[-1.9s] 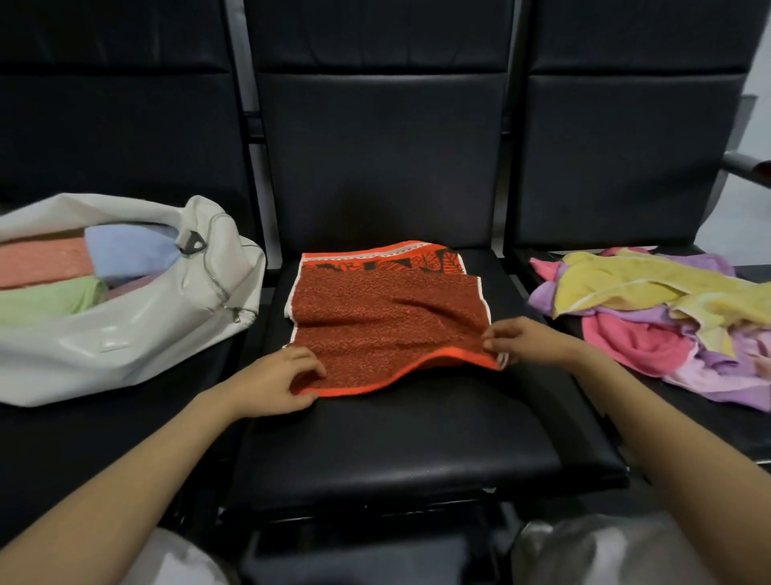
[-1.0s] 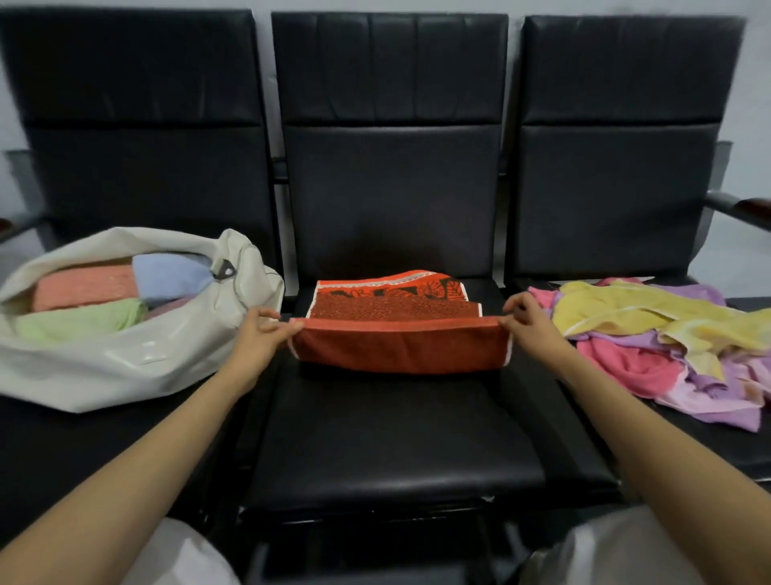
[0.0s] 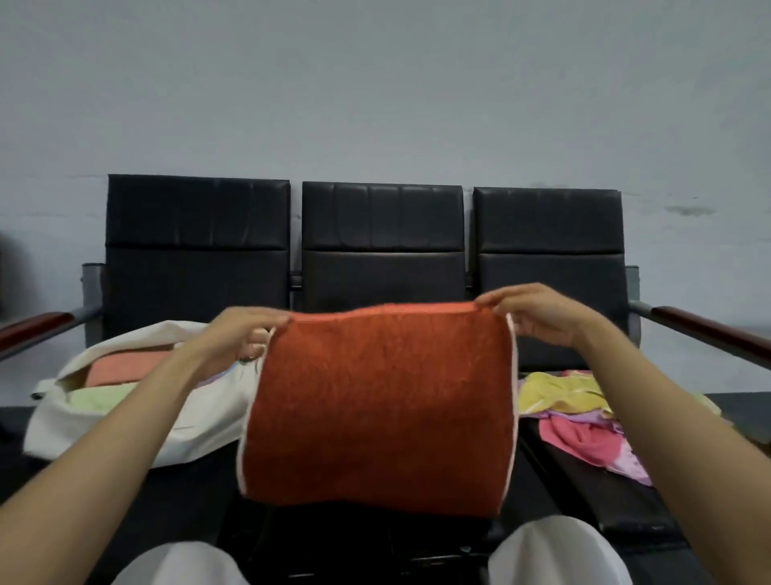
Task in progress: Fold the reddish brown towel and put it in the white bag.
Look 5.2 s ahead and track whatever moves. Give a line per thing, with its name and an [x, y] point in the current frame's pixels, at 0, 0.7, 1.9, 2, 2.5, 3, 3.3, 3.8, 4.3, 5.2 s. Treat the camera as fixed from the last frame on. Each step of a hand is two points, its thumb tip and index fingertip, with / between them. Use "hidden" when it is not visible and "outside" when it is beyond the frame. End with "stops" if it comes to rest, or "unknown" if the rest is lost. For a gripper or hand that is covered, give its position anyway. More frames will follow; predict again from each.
reddish brown towel: [381, 410] [381, 455] [376, 452] [376, 450] [376, 453] [377, 466] [377, 462] [377, 465] [379, 437] [396, 378]
left hand: [288, 326]/[299, 322] [310, 381]/[312, 380] [314, 403]/[315, 398] [316, 402]/[318, 397] [312, 401]/[318, 393] [307, 407]/[313, 401] [307, 408]/[312, 402] [310, 401]/[309, 395] [303, 364]/[304, 366] [297, 262]/[284, 257]
right hand: [498, 319]/[478, 309] [445, 370]/[441, 364] [426, 402]/[426, 395] [425, 404]/[423, 395] [429, 399]/[427, 390] [422, 407]/[428, 402] [421, 399]/[425, 391] [422, 408]/[424, 402] [444, 346]/[443, 348] [484, 250]/[490, 248]

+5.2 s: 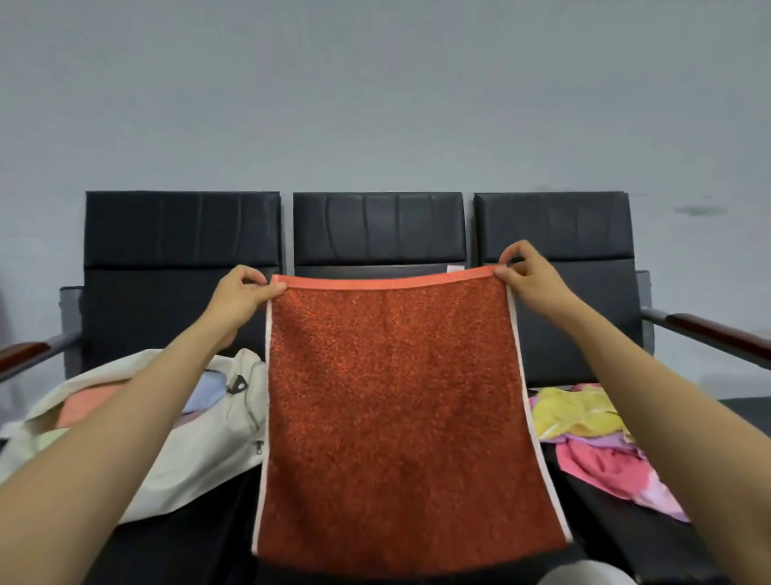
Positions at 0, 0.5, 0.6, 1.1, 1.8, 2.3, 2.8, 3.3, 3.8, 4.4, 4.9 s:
reddish brown towel: [400, 422] [387, 335] [386, 343] [395, 497] [398, 484] [393, 479] [393, 479] [384, 482] [388, 462] [421, 472] [427, 473]
left hand: [285, 286]/[270, 281] [286, 300]/[288, 294] [289, 330]/[290, 326] [294, 464]/[291, 465] [325, 432]/[321, 438] [388, 472]/[384, 460] [346, 476]/[329, 453] [308, 476]/[283, 477] [350, 427]/[361, 415] [436, 452]/[444, 439] [413, 459]/[405, 441]
right hand: [494, 266]/[501, 263] [492, 286]/[492, 279] [482, 305]/[486, 299] [484, 444]/[484, 438] [483, 436]/[487, 433] [404, 469]/[412, 459] [436, 467]/[429, 447] [400, 496]/[394, 471] [372, 493]/[375, 466] [451, 443]/[447, 457] [453, 464]/[459, 441]

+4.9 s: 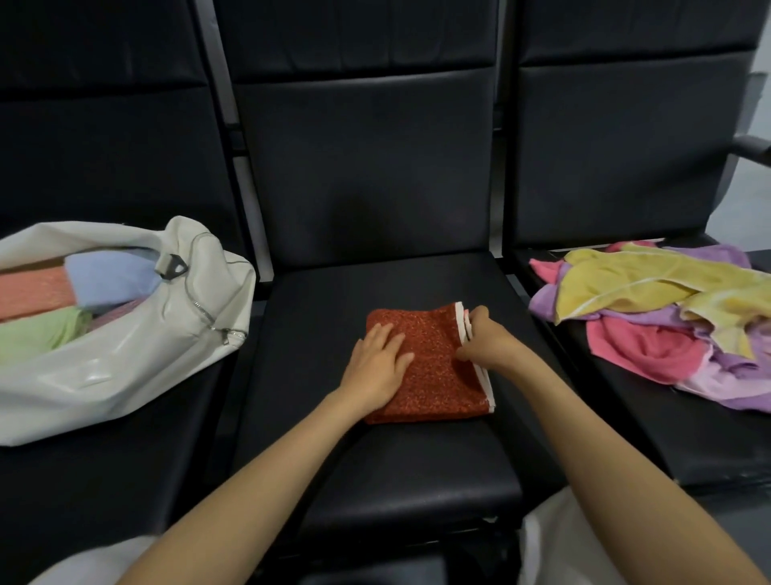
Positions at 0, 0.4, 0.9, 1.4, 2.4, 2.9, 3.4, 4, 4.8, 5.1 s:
reddish brown towel: [428, 364] [407, 376] [363, 398] [366, 392] [352, 336] [355, 336] [348, 340] [196, 272] [97, 274] [89, 280]
white bag: [120, 332] [120, 332] [120, 332] [120, 332] [120, 332] [120, 332] [120, 332] [120, 332] [120, 332] [103, 344]
left hand: [410, 349]/[401, 326] [394, 367]/[382, 340] [348, 378]/[330, 345] [323, 391]/[298, 388] [327, 365]/[315, 301] [318, 370]/[309, 334] [305, 326]/[282, 312] [137, 277]/[112, 260] [81, 268]/[100, 271] [114, 257]/[113, 257]
right hand: [459, 354]/[468, 325] [406, 352]/[410, 325] [363, 374]/[368, 339] [389, 374]/[428, 376] [388, 356]/[385, 295] [394, 340]/[391, 309] [388, 320]/[393, 292] [246, 259]/[235, 248] [114, 257]/[124, 249] [94, 215]/[133, 208]

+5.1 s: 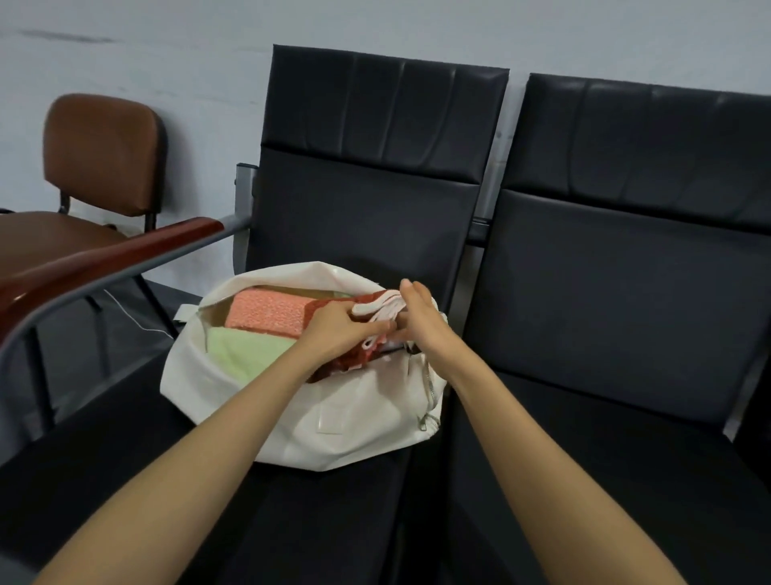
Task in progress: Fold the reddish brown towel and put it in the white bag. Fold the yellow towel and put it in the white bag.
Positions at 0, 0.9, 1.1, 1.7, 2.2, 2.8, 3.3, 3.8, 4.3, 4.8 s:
reddish brown towel: [359, 330] [358, 340] [355, 340] [357, 324] [363, 329] [358, 331] [345, 324] stops
white bag: [304, 374] [307, 372] [305, 372] [309, 370] [312, 372] [310, 373] [289, 335] stops
left hand: [392, 321]/[380, 315] [384, 327]/[374, 332] [379, 327]/[372, 329] [398, 291]/[396, 327] [369, 312]/[372, 338] [332, 334]/[330, 300] [532, 373]/[520, 335] outside outside outside
right hand: [398, 280]/[409, 277] [407, 320]/[431, 313] [398, 321]/[431, 315] [428, 292]/[428, 299] [427, 297]/[431, 308] [407, 327]/[408, 306] [594, 369]/[605, 324] outside outside outside

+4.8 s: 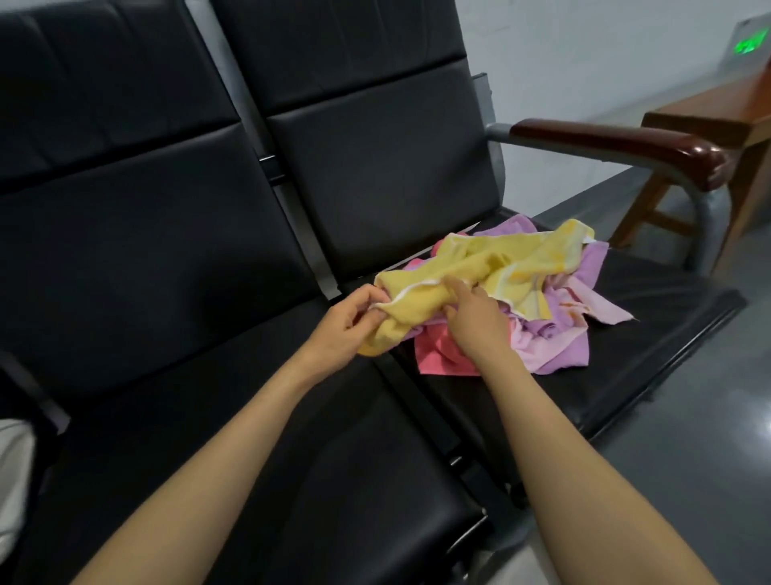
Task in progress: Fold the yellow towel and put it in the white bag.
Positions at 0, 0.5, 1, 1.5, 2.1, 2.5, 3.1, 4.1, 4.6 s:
yellow towel: [476, 275] [358, 342] [186, 470] [234, 548] [227, 510] [171, 562] [211, 516] [196, 567] [229, 493]
left hand: [388, 310]/[393, 312] [150, 405]/[171, 403] [95, 537]/[91, 501] [151, 543]/[159, 493] [126, 541]/[129, 515] [102, 530]/[92, 547] [79, 574]/outside outside [80, 548]/[81, 537]
right hand: [450, 305]/[449, 276] [294, 346]/[282, 337] [219, 480]/[219, 420] [181, 496]/[193, 469] [269, 392]/[281, 366] [169, 497]/[182, 439] [279, 434]/[309, 408] [258, 426]/[253, 406] [301, 410]/[321, 370]

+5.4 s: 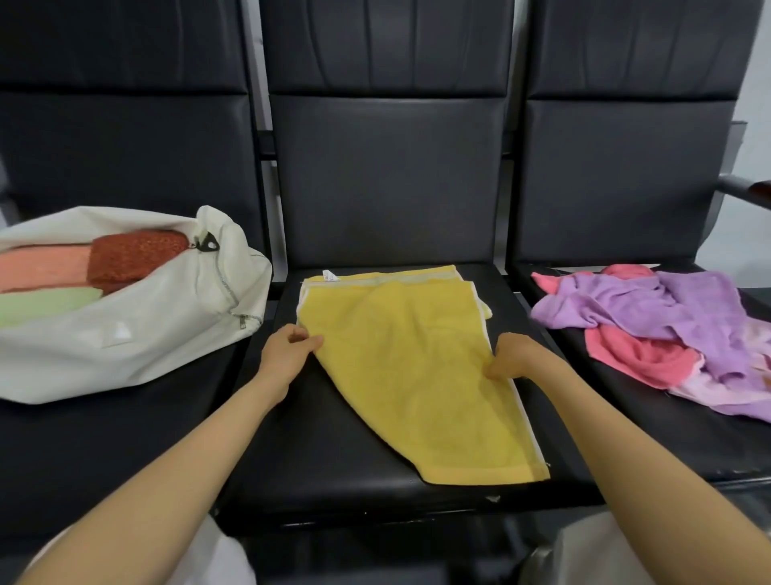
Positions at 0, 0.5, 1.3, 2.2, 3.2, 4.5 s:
yellow towel: [416, 368] [408, 363] [387, 360] [394, 277] [391, 407] [386, 399]
left hand: [320, 340]/[312, 344] [319, 367]/[317, 338] [306, 447]/[310, 427] [257, 226]/[275, 209] [270, 305]/[272, 310] [302, 314]/[294, 307]
right hand: [494, 370]/[502, 366] [511, 348]/[514, 339] [497, 418]/[493, 412] [554, 197]/[530, 185] [503, 292]/[503, 293] [464, 309]/[459, 304]

